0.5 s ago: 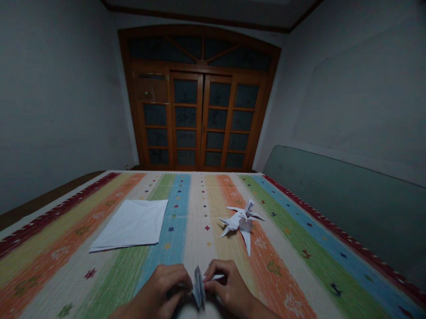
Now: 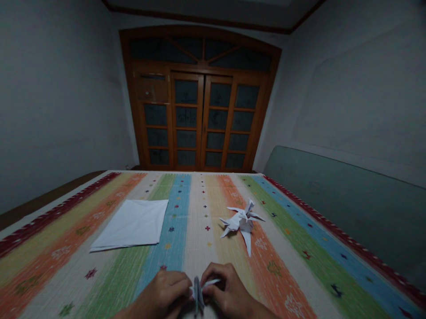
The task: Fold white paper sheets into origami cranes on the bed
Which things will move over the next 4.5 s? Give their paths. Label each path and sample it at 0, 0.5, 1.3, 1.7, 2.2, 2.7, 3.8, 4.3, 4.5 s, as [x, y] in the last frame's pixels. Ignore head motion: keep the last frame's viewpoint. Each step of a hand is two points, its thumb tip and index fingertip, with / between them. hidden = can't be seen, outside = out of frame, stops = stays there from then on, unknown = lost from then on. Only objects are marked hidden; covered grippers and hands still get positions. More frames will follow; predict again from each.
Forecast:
white origami crane: [198, 293] [198, 290] [196, 287] [199, 282] [200, 278] stops
right hand: [203, 292]/[199, 291] [212, 287]/[202, 291] [206, 286]/[197, 287] [204, 282]/[199, 282] [208, 282]/[201, 281] [209, 275]/[202, 273] [214, 274]/[212, 275] stops

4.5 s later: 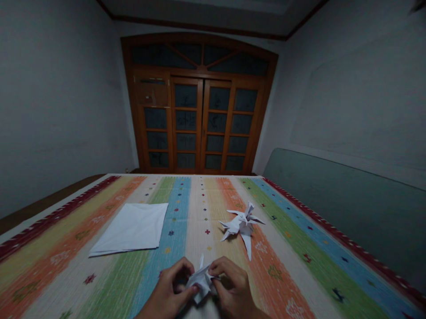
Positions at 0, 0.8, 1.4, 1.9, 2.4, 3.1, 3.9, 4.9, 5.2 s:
white origami crane: [201, 282] [200, 281] [200, 282] [197, 273] [196, 285] [196, 291] [196, 288] [196, 282] [195, 285]
left hand: [202, 288]/[192, 282] [199, 293]/[192, 288] [198, 294]/[198, 288] [199, 288]/[198, 275] [189, 275]/[194, 263] [187, 282]/[188, 286] [183, 280]/[188, 287] [188, 278]/[193, 284] [185, 280]/[193, 284]
right hand: [216, 277]/[210, 282] [205, 272]/[204, 270] [203, 275]/[206, 269] [196, 291]/[198, 272] [199, 293]/[198, 278] [197, 295]/[196, 284] [199, 294]/[197, 283] [197, 291]/[197, 283] [195, 294]/[195, 286]

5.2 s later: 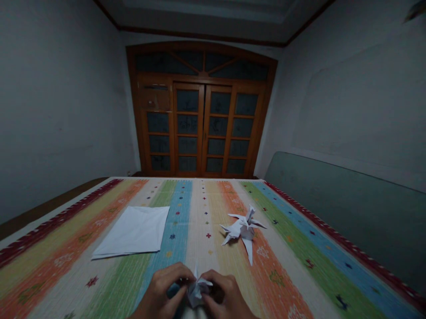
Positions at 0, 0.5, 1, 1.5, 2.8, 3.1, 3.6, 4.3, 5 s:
white origami crane: [196, 289] [197, 293] [199, 290] [228, 233] hidden [234, 215] stops
left hand: [186, 284]/[194, 288] [187, 287]/[194, 295] [191, 285]/[195, 280] [190, 276]/[188, 287] [189, 279]/[190, 289] [189, 279]/[190, 289] [188, 270]/[188, 281] [155, 250]/[159, 248] [162, 248]/[165, 252]
right hand: [196, 299]/[196, 291] [198, 302]/[194, 292] [199, 296]/[195, 286] [224, 236]/[225, 227] unknown

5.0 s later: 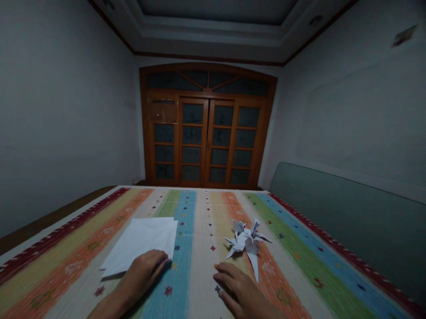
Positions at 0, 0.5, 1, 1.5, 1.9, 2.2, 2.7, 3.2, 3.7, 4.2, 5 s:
white paper sheet: [144, 244] [175, 266] [197, 285] [199, 286] [200, 283] [199, 284] [201, 284] stops
left hand: [168, 259]/[169, 264] [200, 297]/[203, 299] [200, 299]/[206, 279] [199, 310]/[207, 270] [201, 305]/[206, 261] [195, 288]/[199, 257] [186, 281]/[190, 253] [183, 295]/[189, 258] outside/[195, 269] [177, 305]/[190, 273] [170, 285]/[182, 275]
right hand: [222, 297]/[213, 279] [223, 298]/[211, 272] [229, 294]/[218, 292] [223, 286]/[213, 276] [206, 291]/[202, 262] [204, 288]/[202, 258] [212, 279]/[213, 253] [219, 280]/[219, 254] outside/[206, 275] [220, 299]/[212, 271] [237, 287]/[221, 273]

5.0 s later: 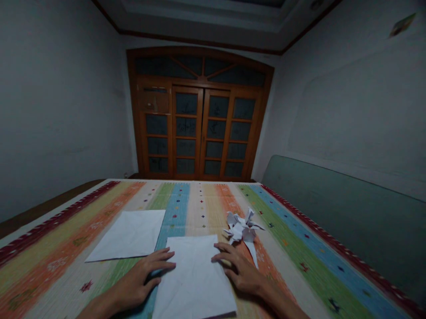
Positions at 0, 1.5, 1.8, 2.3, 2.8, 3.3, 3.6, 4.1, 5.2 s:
white paper sheet: [193, 272] [195, 258] [194, 260] [194, 259] [194, 259] [194, 259] [195, 264] [195, 268] [201, 271]
left hand: [161, 276]/[174, 266] [170, 264]/[173, 252] [169, 266]/[175, 267] [185, 293]/[197, 265] [179, 278]/[187, 253] [174, 268]/[178, 247] [173, 274]/[182, 253] [165, 283]/[184, 269] [176, 265]/[185, 254]
right hand: [227, 275]/[213, 262] [222, 265]/[215, 254] [223, 266]/[215, 264] [206, 296]/[199, 263] [206, 284]/[206, 252] [209, 279]/[210, 251] [210, 284]/[205, 258] [208, 303]/[202, 268] [206, 317]/[191, 286]

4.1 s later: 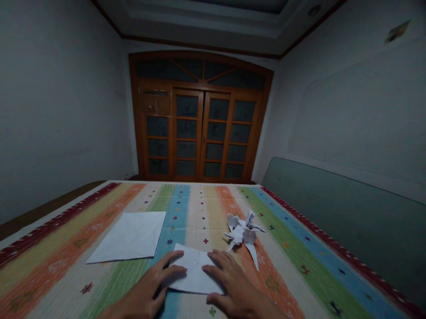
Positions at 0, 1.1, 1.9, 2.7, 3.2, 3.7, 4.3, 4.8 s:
white paper sheet: [196, 270] [202, 273] [205, 269] [206, 276] [205, 277] [202, 290] [202, 287] [196, 276]
left hand: [166, 286]/[185, 271] [176, 267]/[186, 256] [185, 284]/[197, 272] [187, 300]/[202, 279] [182, 288]/[196, 276] [186, 314]/[193, 273] [173, 297]/[195, 275] [174, 266]/[182, 255]
right hand: [209, 306]/[203, 270] outside/[191, 288] outside/[193, 300] [221, 269]/[211, 266] [219, 264]/[210, 262] [214, 275]/[209, 263] [214, 271]/[212, 260] [217, 280]/[207, 275]

